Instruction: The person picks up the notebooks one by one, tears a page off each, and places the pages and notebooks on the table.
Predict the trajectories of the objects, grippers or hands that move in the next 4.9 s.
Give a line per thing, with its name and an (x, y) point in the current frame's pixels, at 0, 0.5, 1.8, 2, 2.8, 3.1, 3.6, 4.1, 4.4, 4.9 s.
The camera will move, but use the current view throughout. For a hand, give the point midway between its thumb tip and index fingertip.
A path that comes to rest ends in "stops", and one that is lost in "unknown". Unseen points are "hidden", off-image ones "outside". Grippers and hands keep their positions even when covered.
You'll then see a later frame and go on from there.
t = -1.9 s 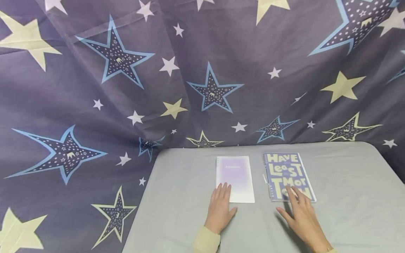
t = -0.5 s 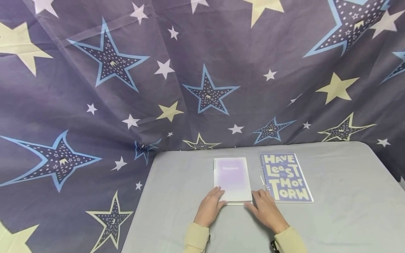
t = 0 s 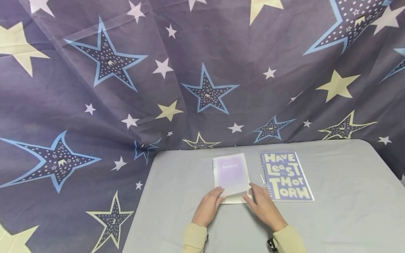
white and lilac spiral notebook: (232, 179) (230, 178) (228, 177) (226, 177) (218, 179) stops
left hand: (219, 192) (218, 193) (205, 186) (200, 186) (182, 190) (179, 192) (179, 197) (187, 196) (191, 194) (209, 190)
right hand: (241, 188) (235, 183) (210, 191) (206, 195) (203, 208) (203, 212) (204, 212) (205, 207) (211, 193) (224, 173)

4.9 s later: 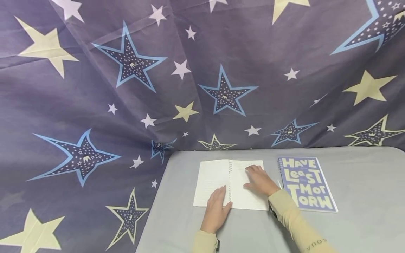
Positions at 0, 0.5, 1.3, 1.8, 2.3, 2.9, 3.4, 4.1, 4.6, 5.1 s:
white and lilac spiral notebook: (230, 182) (230, 181) (230, 182) (230, 182) (229, 182) (229, 180) (228, 175) stops
white notebook page: (247, 190) (247, 190) (249, 186) (248, 186) (246, 186) (244, 180) stops
left hand: (223, 193) (228, 196) (227, 197) (226, 197) (228, 198) (229, 190) (230, 185) (232, 183) stops
right hand: (239, 176) (245, 169) (247, 166) (246, 161) (239, 171) (234, 181) (233, 185) (233, 187) stops

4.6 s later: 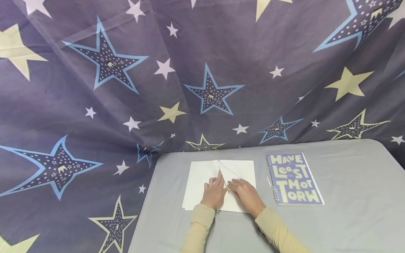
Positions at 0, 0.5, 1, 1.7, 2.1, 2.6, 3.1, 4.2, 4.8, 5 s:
white and lilac spiral notebook: (216, 173) (216, 174) (216, 174) (218, 174) (220, 177) (220, 178) (222, 180) stops
white notebook page: (234, 176) (232, 178) (229, 181) (227, 187) (229, 194) (231, 198) (234, 206) (235, 234) (244, 238) (244, 238)
left hand: (219, 181) (220, 181) (220, 180) (219, 181) (221, 191) (222, 194) (218, 188) (218, 190) stops
right hand: (224, 187) (223, 189) (224, 192) (226, 197) (229, 204) (233, 206) (237, 219) (236, 251) outside (237, 250)

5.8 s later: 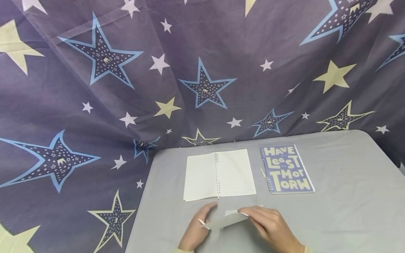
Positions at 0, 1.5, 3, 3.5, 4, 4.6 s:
white notebook page: (230, 219) (237, 224) (239, 227) (232, 228) stops
left hand: (208, 209) (216, 235) (211, 233) (203, 215) (190, 193) (187, 188)
right hand: (238, 212) (238, 197) (246, 204) (233, 196) (216, 191) (208, 187)

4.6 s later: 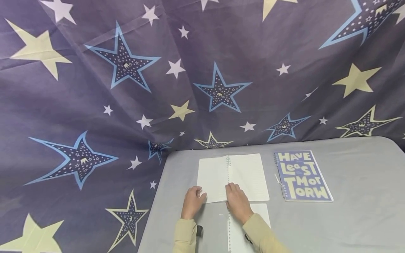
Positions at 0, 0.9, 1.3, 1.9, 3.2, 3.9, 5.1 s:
white and lilac spiral notebook: (230, 178) (231, 177) (231, 177) (231, 177) (238, 174) (246, 175) (248, 172)
left hand: (199, 190) (193, 190) (191, 189) (190, 184) (206, 173) (221, 177) (232, 184)
right hand: (220, 191) (220, 191) (220, 192) (220, 190) (215, 180) (225, 180) (244, 183)

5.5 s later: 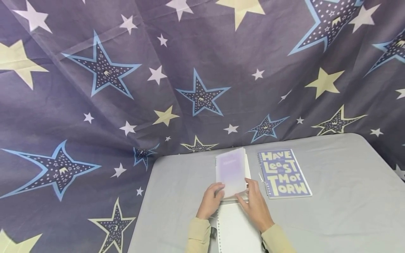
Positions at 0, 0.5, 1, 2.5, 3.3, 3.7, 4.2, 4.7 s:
left hand: (218, 187) (221, 190) (221, 192) (219, 188) (247, 189) (259, 192) (272, 190) (276, 191)
right hand: (235, 185) (242, 188) (243, 191) (245, 189) (270, 187) (283, 188) (290, 188) (291, 188)

